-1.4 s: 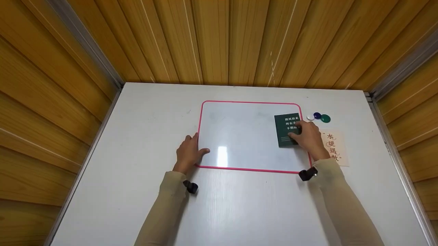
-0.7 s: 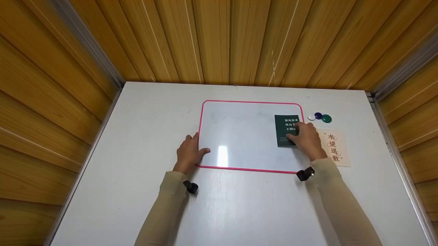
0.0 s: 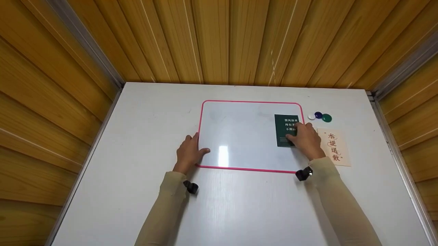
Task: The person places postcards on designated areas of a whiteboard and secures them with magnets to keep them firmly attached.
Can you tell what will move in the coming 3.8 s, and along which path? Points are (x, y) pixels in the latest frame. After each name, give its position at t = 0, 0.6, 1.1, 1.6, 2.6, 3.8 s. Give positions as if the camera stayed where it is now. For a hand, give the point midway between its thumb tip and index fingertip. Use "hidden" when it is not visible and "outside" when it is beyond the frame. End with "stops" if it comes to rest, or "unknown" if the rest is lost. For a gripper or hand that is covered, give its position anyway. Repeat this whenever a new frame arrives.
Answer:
right hand: (295, 133) (295, 133) (295, 132) (295, 133) (296, 131) (304, 122)

